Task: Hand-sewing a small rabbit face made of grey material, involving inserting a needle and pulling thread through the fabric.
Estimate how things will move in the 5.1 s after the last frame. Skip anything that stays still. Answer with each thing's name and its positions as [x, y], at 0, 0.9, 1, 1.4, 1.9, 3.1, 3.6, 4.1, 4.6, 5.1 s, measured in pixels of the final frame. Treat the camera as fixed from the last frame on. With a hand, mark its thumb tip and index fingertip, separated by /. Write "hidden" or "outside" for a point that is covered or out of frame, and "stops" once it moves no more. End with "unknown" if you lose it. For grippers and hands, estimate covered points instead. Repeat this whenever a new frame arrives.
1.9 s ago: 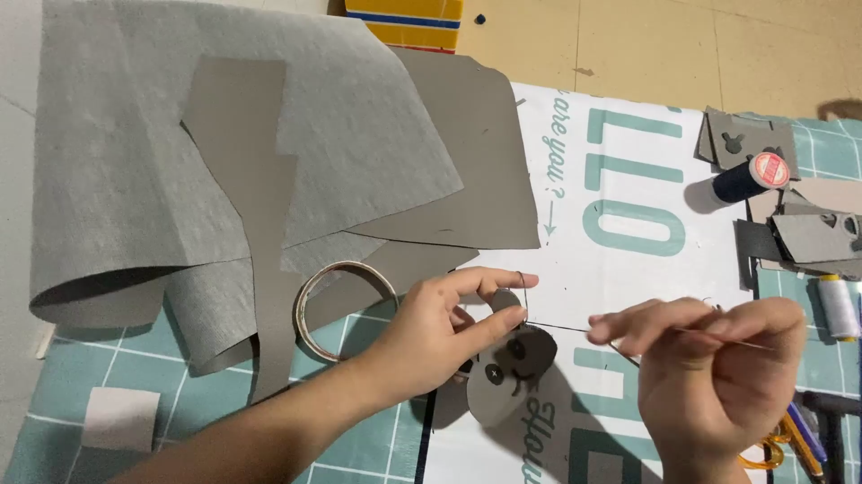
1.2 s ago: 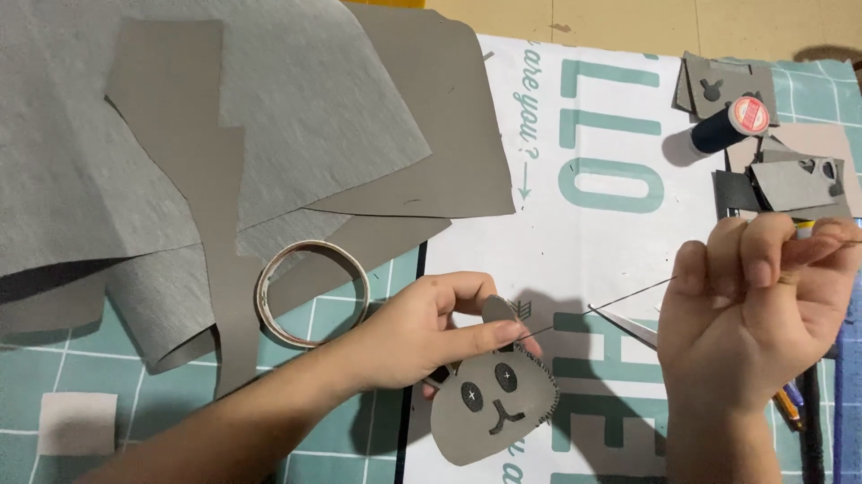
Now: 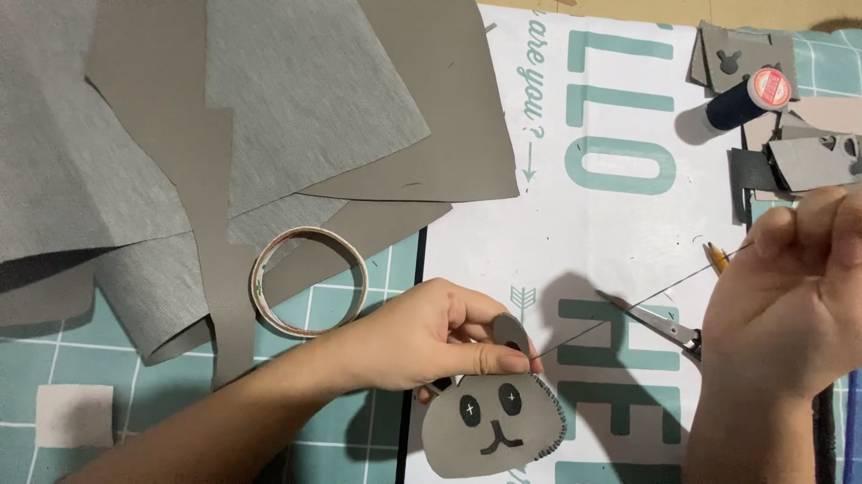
grey rabbit face cutout: [490, 417] [507, 351] [510, 354] [509, 336] [514, 339] [527, 306] [524, 307] [523, 302] [528, 311] [545, 355]
needle with black thread: [660, 292] [596, 286] [556, 281] [517, 278] [516, 279] [576, 289] [574, 291] [573, 289] [572, 285] [531, 278]
left hand: [524, 362]/[536, 370] [503, 306]/[513, 300] [510, 311]/[509, 293] [487, 253]/[496, 273] [494, 293]/[494, 274] [501, 326]/[497, 336] [489, 326]/[503, 334] [492, 318]/[503, 331] [486, 322]/[511, 319] [496, 311]/[507, 302]
right hand: [851, 207]/[827, 260] [657, 236]/[654, 221] [584, 266]/[566, 261] [533, 290]/[527, 285] [533, 286]/[526, 287] [600, 305]/[564, 320] [608, 294]/[563, 320] [598, 285]/[559, 323] [594, 280]/[557, 318] [549, 293]/[541, 303]

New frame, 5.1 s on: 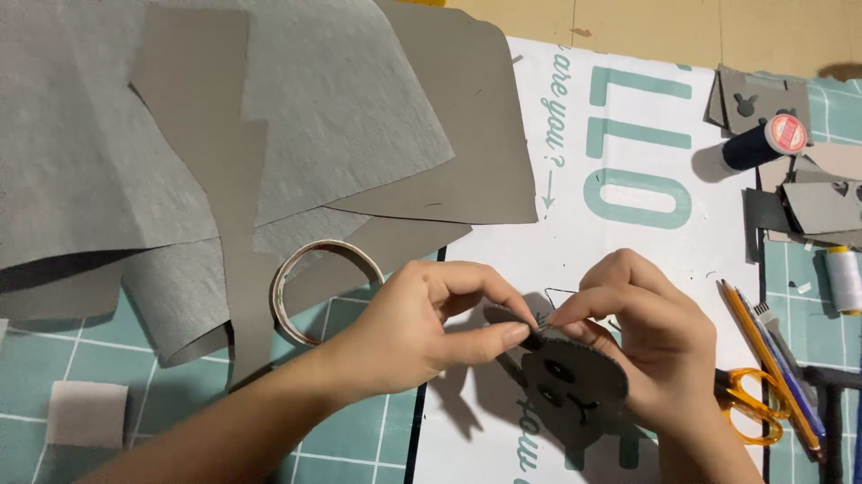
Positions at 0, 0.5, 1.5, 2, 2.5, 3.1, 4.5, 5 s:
grey rabbit face cutout: [566, 380] [557, 379] [528, 358] [519, 352] [531, 353] [529, 381] [532, 373] [520, 363]
needle with black thread: [552, 302] [531, 296] [510, 259] [497, 259] [499, 272] hidden [521, 293] [510, 316]
left hand: [520, 333]/[529, 325] [521, 324]/[519, 323] [500, 307]/[485, 315] [489, 307]/[482, 315] [503, 298]/[483, 307] [509, 310]/[491, 321] [514, 326]/[501, 334] [501, 310]/[491, 330]
right hand: [570, 319]/[561, 327] [538, 332]/[542, 330] [521, 323]/[517, 313] [515, 322]/[510, 310] [514, 327]/[517, 303] [561, 320]/[538, 332] [529, 336]/[527, 325] [520, 327]/[525, 324]

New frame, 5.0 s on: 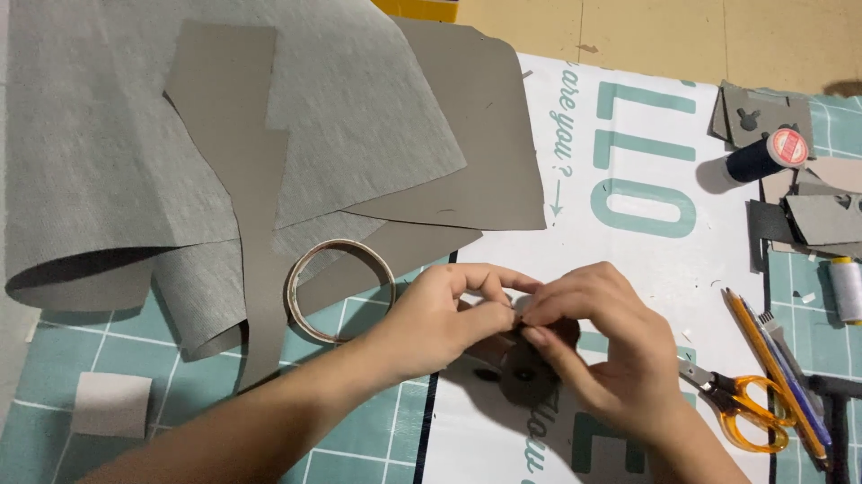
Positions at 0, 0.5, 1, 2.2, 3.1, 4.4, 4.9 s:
grey rabbit face cutout: [528, 362] [531, 380] [529, 436] [530, 458] [569, 355] [558, 331] [566, 351]
needle with black thread: [519, 316] [582, 326] [583, 340] [631, 337] [632, 321] [596, 326] [590, 308]
left hand: [510, 311]/[500, 329] [516, 332]/[483, 334] [528, 388]/[501, 386] [515, 407]/[508, 400] [537, 338]/[545, 333] [541, 352]/[531, 355] [533, 330]/[544, 321]
right hand: [528, 327]/[533, 324] [621, 316]/[647, 326] [668, 248]/[680, 246] [732, 254]/[804, 245] [738, 253]/[734, 252] [604, 337]/[586, 349] [592, 311]/[569, 325]

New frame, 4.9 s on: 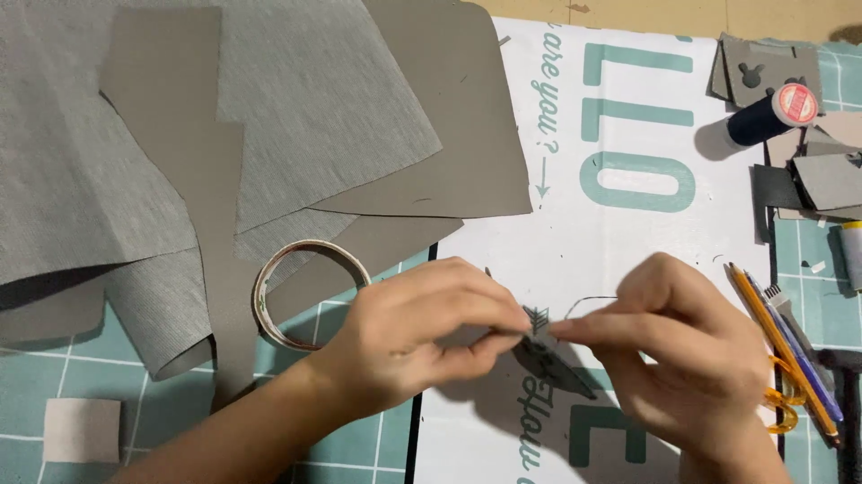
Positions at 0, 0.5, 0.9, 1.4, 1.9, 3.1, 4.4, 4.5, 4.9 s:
grey rabbit face cutout: [550, 360] [550, 395] [527, 372] [520, 366] [516, 361] [529, 391] [530, 374] [530, 362] [522, 374]
needle with black thread: [579, 304] [525, 322] hidden hidden hidden [514, 321] [543, 294] [521, 300] [521, 331]
left hand: [514, 336]/[523, 327] [511, 334]/[497, 330] [500, 316]/[485, 316] [495, 313]/[485, 310] [497, 312]/[483, 307] [507, 313]/[489, 318] [500, 314]/[478, 324] [500, 314]/[483, 317] [510, 334]/[491, 337]
right hand: [582, 307]/[555, 325] [537, 329]/[536, 335] [510, 317]/[510, 318] [496, 313]/[499, 316] [486, 315]/[491, 315] [528, 322]/[525, 326] [588, 269]/[579, 258] [579, 316]/[581, 290] [536, 353]/[534, 343]

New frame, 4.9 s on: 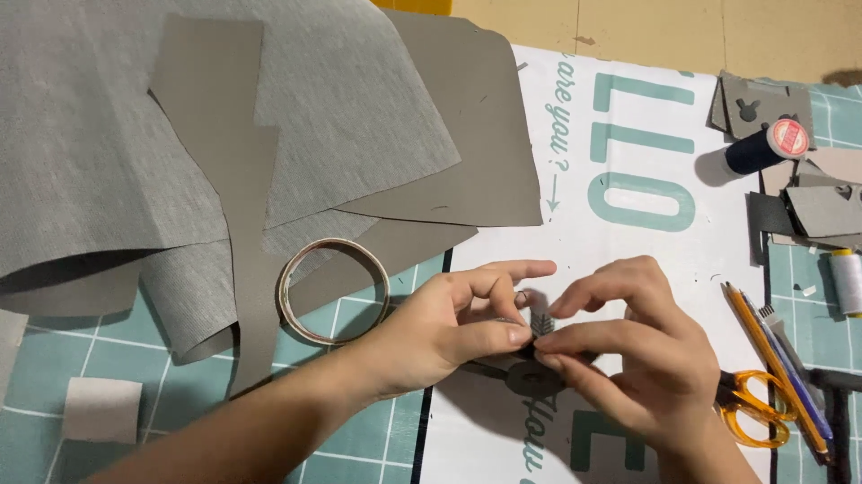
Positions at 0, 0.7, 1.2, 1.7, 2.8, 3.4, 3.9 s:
grey rabbit face cutout: [535, 370] [525, 363] [532, 375] [515, 362] stops
needle with black thread: [535, 331] [516, 302] [530, 318] [513, 309] hidden [525, 316] hidden
left hand: [525, 333]/[507, 335] [508, 307]/[502, 325] [513, 323]/[510, 330] [496, 305]/[484, 320] [504, 306]/[488, 321] [505, 312]/[486, 322] [510, 304]/[502, 316]
right hand: [548, 352]/[546, 342] [527, 335]/[527, 338] [570, 317]/[556, 353] [540, 325]/[536, 313] [550, 310]/[539, 323] [544, 304]/[545, 310] [535, 311]/[531, 336]

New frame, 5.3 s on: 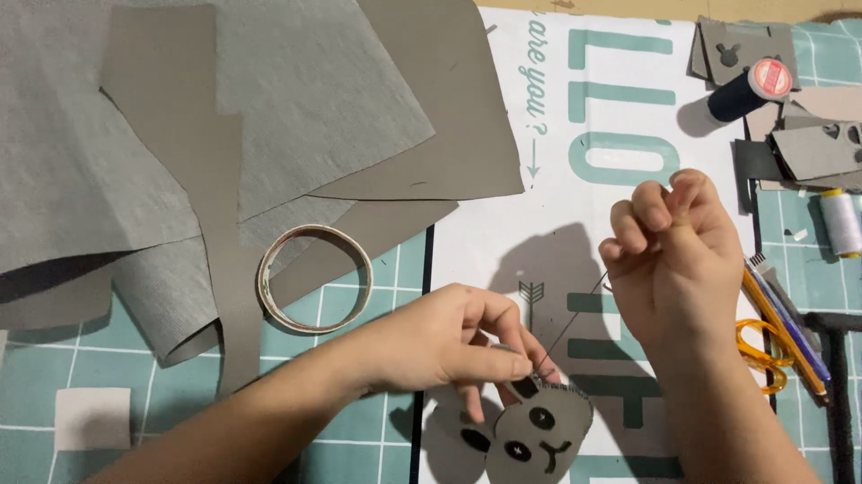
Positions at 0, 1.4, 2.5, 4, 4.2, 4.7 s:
grey rabbit face cutout: [533, 433] [503, 359] [527, 415] [495, 322] [495, 310] [506, 303]
needle with black thread: [576, 315] [524, 289] [550, 299] [507, 248] [505, 247] [581, 239]
left hand: [529, 369]/[510, 369] [515, 312]/[525, 282] [537, 384]/[538, 367] [510, 276]/[503, 277] [499, 253]/[499, 256] [486, 247]/[497, 254]
right hand: [680, 181]/[676, 194] [533, 296]/[537, 309] [556, 244]/[565, 272] [529, 279]/[531, 291] [539, 262]/[538, 286] [699, 184]/[682, 135]

